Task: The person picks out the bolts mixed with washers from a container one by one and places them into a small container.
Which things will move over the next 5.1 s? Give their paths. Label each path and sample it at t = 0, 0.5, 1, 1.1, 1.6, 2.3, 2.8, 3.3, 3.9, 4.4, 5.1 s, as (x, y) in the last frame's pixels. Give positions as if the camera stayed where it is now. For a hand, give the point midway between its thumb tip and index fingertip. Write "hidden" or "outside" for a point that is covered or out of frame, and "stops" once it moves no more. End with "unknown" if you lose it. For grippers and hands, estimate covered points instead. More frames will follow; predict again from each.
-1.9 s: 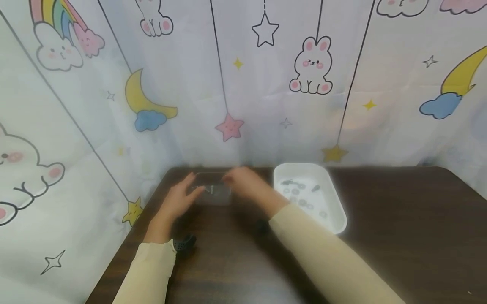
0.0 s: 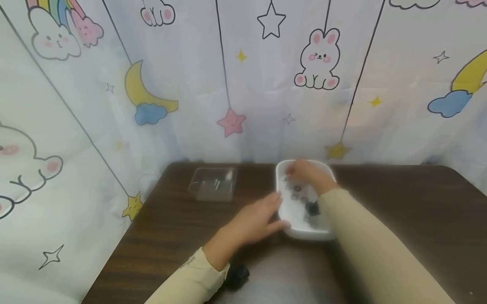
small silver bolt: (287, 179) (287, 179) (287, 180) (287, 180) (288, 180) (288, 177) (286, 175) (287, 174) (287, 172) (285, 169) (279, 163)
right hand: (289, 178) (288, 180) (289, 183) (288, 184) (291, 187) (291, 188) (286, 180) (288, 179) (289, 176) (287, 172) (279, 160)

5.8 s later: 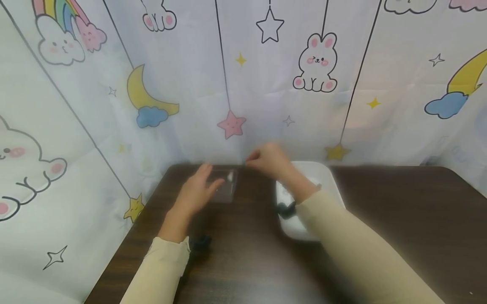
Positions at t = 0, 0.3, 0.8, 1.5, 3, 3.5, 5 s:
small silver bolt: (246, 163) (229, 170) (217, 184) stops
left hand: (219, 172) (209, 172) (202, 180) (203, 181) unknown
right hand: (248, 163) (231, 167) (220, 184) (219, 192) (219, 192) (219, 193) (226, 166)

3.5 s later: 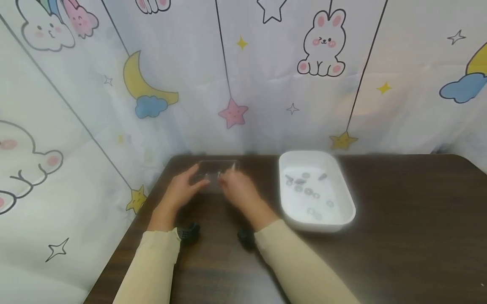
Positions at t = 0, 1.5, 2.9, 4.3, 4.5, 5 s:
small silver bolt: (289, 178) (289, 178) (289, 178) (290, 170) stops
right hand: (221, 185) (227, 157) (296, 175) (291, 178) (293, 180) (293, 175)

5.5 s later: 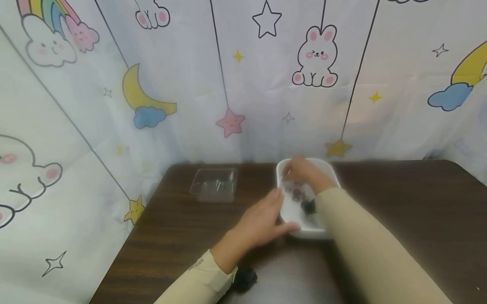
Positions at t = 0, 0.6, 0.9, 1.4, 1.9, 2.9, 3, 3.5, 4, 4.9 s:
small silver bolt: (288, 174) (287, 173) (285, 173) (288, 171) (277, 164) (217, 184) (216, 186) (211, 189) stops
left hand: (293, 209) (292, 208) (291, 208) (273, 195) (217, 177) (201, 182) (201, 182) unknown
right hand: (286, 179) (286, 176) (286, 174) (288, 169) (277, 159) (221, 182) (219, 184) (216, 190) (213, 191) (212, 192)

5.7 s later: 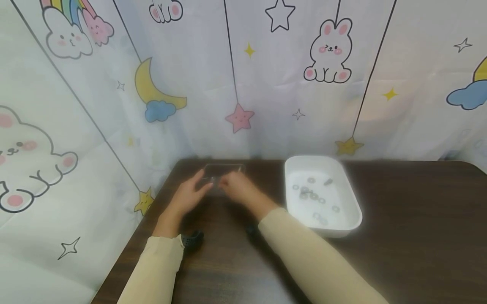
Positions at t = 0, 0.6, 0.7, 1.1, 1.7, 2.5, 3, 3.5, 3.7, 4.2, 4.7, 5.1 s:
left hand: (208, 176) (208, 176) (209, 176) (209, 177) (208, 172) (289, 196) (297, 201) (297, 203) unknown
right hand: (220, 188) (221, 184) (222, 184) (249, 179) (310, 159) (316, 155) (312, 162) (309, 185) (311, 189) (312, 194) (311, 196) (305, 187)

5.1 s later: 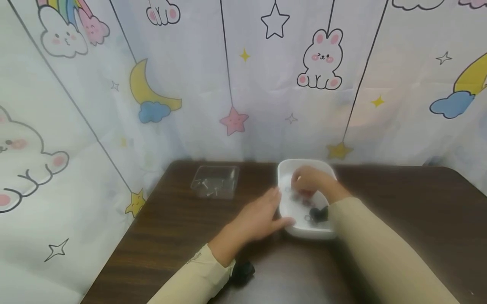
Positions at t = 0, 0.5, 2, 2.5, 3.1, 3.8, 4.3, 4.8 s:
small silver bolt: (294, 188) (289, 186) (261, 161) (234, 171) (219, 183) (220, 187) stops
left hand: (289, 204) (290, 204) (207, 173) (202, 176) stops
right hand: (297, 189) (292, 187) (263, 162) (236, 170) (223, 184) (222, 188) (223, 192) (225, 192)

